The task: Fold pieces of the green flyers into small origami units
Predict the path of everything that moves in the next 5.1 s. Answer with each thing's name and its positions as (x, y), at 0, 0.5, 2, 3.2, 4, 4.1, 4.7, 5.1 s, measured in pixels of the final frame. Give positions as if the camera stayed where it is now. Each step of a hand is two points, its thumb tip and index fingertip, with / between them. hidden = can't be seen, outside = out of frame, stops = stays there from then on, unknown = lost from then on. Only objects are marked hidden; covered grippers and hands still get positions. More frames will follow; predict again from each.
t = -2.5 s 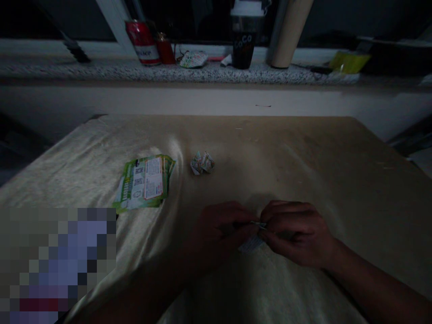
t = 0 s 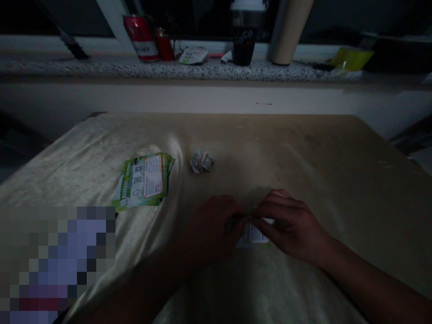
folded green and white flyer piece: (252, 231) (258, 209) (260, 214) (261, 197) (265, 222) (266, 226) (261, 219) (260, 230)
left hand: (244, 221)/(244, 223) (246, 215)/(247, 218) (246, 212)/(245, 220) (244, 212)/(250, 216) (255, 234)/(255, 215) (261, 239)/(259, 228) (251, 228)/(254, 230) (254, 234)/(256, 231)
right hand: (255, 222)/(253, 222) (277, 198)/(280, 206) (270, 199)/(270, 195) (273, 215)/(269, 215) (269, 207)/(267, 223) (270, 210)/(267, 226) (276, 210)/(271, 198) (274, 233)/(267, 231)

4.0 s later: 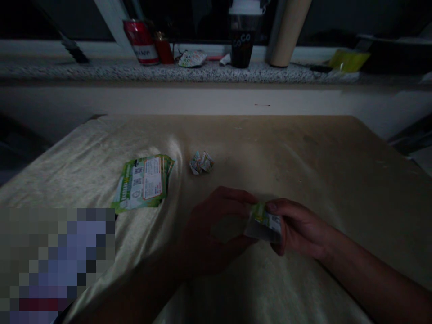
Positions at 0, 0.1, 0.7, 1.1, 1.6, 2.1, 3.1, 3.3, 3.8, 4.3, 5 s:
folded green and white flyer piece: (263, 223) (264, 227) (260, 220) (258, 231) (255, 229) (253, 234) (254, 234) (254, 233) (255, 234) (262, 229) (263, 224)
left hand: (254, 236)/(253, 216) (259, 240)/(257, 229) (250, 229)/(253, 231) (253, 235)/(254, 232) (251, 225)/(254, 222) (250, 222)/(252, 223) (247, 221)/(250, 224) (245, 221)/(249, 225) (247, 222)/(250, 225) (254, 227)/(255, 230) (251, 225)/(252, 228)
right hand: (268, 208)/(265, 224) (268, 211)/(266, 227) (274, 211)/(270, 199) (273, 234)/(265, 232) (275, 228)/(268, 227) (272, 228)/(267, 223) (267, 224)/(264, 221) (268, 226)/(264, 224) (268, 225)/(264, 224) (271, 217)/(268, 219) (273, 215)/(271, 215)

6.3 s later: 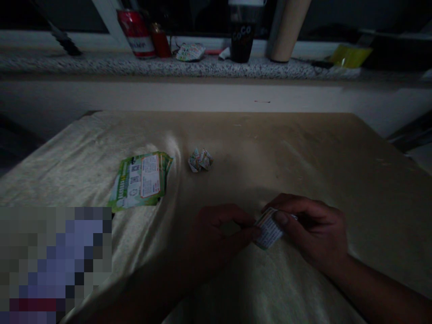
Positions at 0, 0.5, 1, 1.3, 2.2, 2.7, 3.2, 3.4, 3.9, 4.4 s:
folded green and white flyer piece: (269, 229) (269, 228) (267, 227) (261, 232) (258, 227) (258, 221) (258, 219) (255, 217) (254, 224) (252, 224)
left hand: (259, 232)/(259, 233) (259, 233)/(258, 234) (256, 232)/(257, 232) (255, 226)/(255, 228) (253, 224)/(257, 225) (249, 223)/(255, 221) (247, 220)/(255, 219) (244, 217)/(251, 218) (245, 216)/(251, 218) (241, 214)/(244, 215)
right hand: (275, 215)/(273, 218) (273, 214)/(274, 219) (270, 214)/(272, 219) (266, 222)/(263, 223) (264, 225)/(262, 226) (264, 224)/(262, 225) (265, 223)/(264, 222) (265, 221)/(263, 220) (265, 221)/(264, 220) (266, 216)/(262, 219)

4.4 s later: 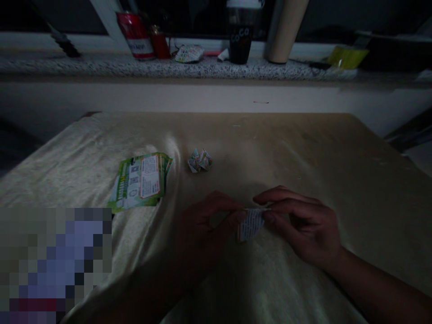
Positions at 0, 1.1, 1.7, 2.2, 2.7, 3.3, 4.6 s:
folded green and white flyer piece: (251, 223) (247, 238) (243, 240) (243, 244) (242, 239) (233, 222) (247, 227)
left hand: (241, 214)/(243, 215) (252, 218)/(252, 227) (248, 213)/(246, 221) (248, 215)/(246, 224) (249, 212)/(244, 220) (233, 196)/(228, 205) (242, 232)/(245, 225)
right hand: (265, 216)/(261, 218) (253, 226)/(255, 235) (250, 224)/(256, 236) (250, 228)/(257, 239) (251, 229)/(261, 240) (251, 231)/(263, 243) (252, 219)/(259, 223)

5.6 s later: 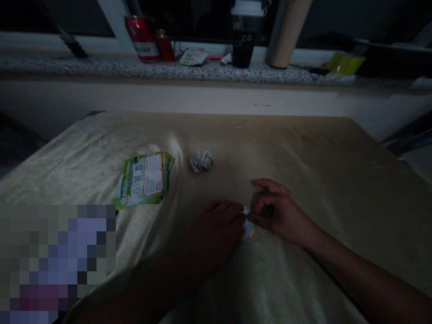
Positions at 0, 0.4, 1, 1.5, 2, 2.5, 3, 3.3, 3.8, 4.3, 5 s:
folded green and white flyer piece: (248, 226) (246, 225) (247, 225) (242, 219) (243, 221) (248, 226) (243, 224) (243, 219) (243, 209) (248, 209) (250, 210)
left hand: (243, 230)/(248, 223) (245, 240)/(248, 222) (245, 237)/(248, 222) (250, 247)/(254, 229) (253, 249)/(257, 228) (249, 245)/(250, 233) (238, 238)/(246, 213) (236, 232)/(248, 210) (239, 211)/(244, 207) (252, 232)/(255, 235) (245, 233)/(247, 235)
right hand: (251, 216)/(256, 216) (258, 239)/(253, 213) (249, 207)/(253, 207) (248, 204)/(253, 203) (236, 208)/(243, 201) (247, 199)/(245, 203) (252, 216)/(248, 210) (252, 211)/(255, 212) (251, 208)/(253, 209) (256, 207)/(259, 199) (263, 212)/(256, 212)

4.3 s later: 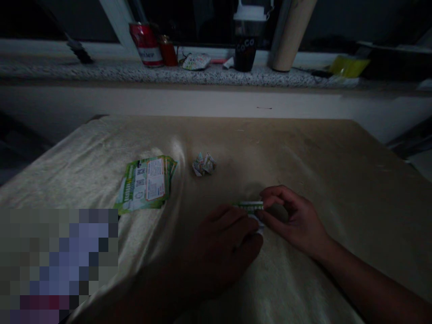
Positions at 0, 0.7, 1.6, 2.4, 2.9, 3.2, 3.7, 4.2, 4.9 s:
left hand: (256, 239)/(259, 242) (248, 239)/(250, 241) (244, 240)/(246, 239) (244, 237)/(247, 237) (241, 221)/(240, 222) (242, 215)/(238, 217) (244, 213)/(239, 214) stops
right hand: (259, 213)/(262, 205) (267, 218)/(259, 218) (263, 220)/(254, 207) (260, 226)/(249, 213) (258, 227)/(248, 215) (259, 227)/(248, 215) (257, 225)/(249, 213) (255, 226)/(248, 213) (253, 224)/(247, 212)

